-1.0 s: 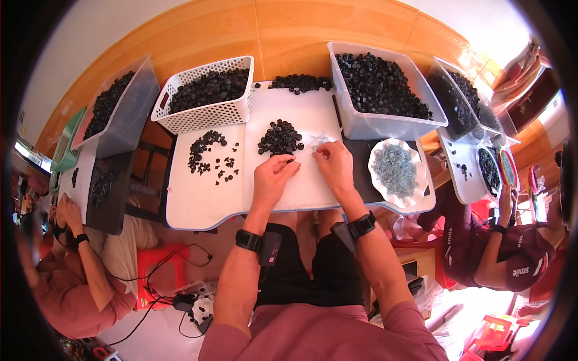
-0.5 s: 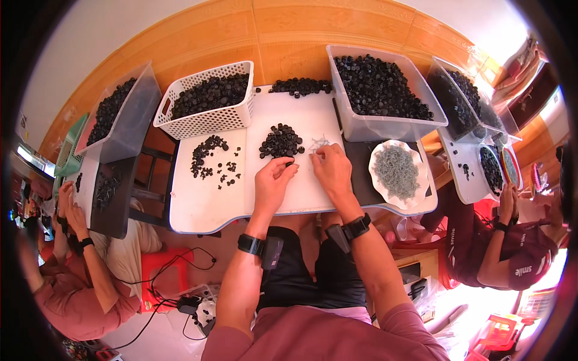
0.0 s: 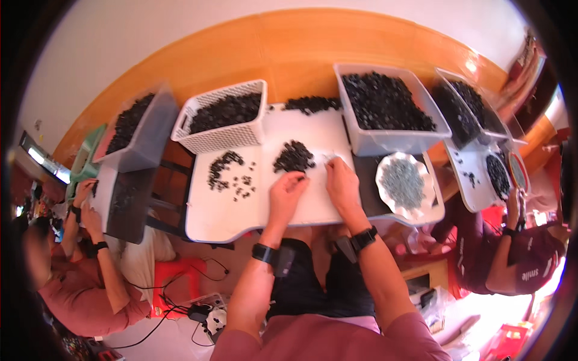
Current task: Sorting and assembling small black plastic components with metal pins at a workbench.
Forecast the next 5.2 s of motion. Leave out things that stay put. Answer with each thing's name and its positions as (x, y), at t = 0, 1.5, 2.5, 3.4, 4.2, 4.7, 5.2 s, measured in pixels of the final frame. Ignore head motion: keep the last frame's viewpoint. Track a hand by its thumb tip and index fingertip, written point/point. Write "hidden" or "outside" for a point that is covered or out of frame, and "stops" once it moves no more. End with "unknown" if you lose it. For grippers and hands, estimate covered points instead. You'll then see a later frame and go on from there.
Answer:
small black plastic gear: (301, 179) hidden (312, 180) (313, 180) (322, 172) (323, 171) (317, 175)
thin metal pin: hidden (330, 166) (317, 179) (316, 180) (325, 171) (328, 169) (323, 175)
round black plastic cap: hidden hidden hidden hidden hidden (289, 182) (302, 179)
left hand: (308, 182)/(305, 176) (285, 190)/(279, 181) (314, 184)/(310, 176) (315, 183)/(311, 176) (304, 178)/(301, 169) (294, 185)/(287, 178) (304, 185)/(298, 176)
right hand: (330, 167)/(333, 167) (334, 167)/(334, 165) (320, 180)/(318, 175) (319, 180)/(319, 177) (323, 176)/(320, 171) (327, 171)/(326, 165) (322, 177)/(320, 170)

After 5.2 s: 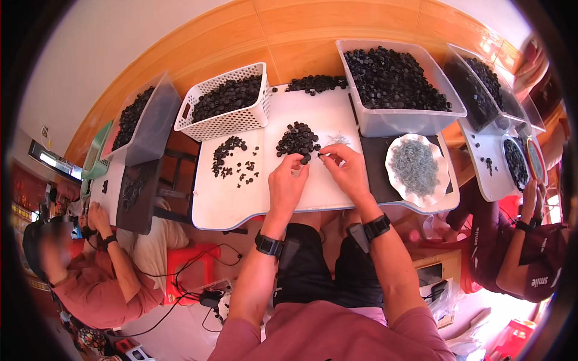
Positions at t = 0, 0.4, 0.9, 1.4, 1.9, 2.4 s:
left hand: (306, 166)/(299, 157) (314, 165)/(309, 155) (316, 166)/(310, 154) (316, 166)/(311, 155) stops

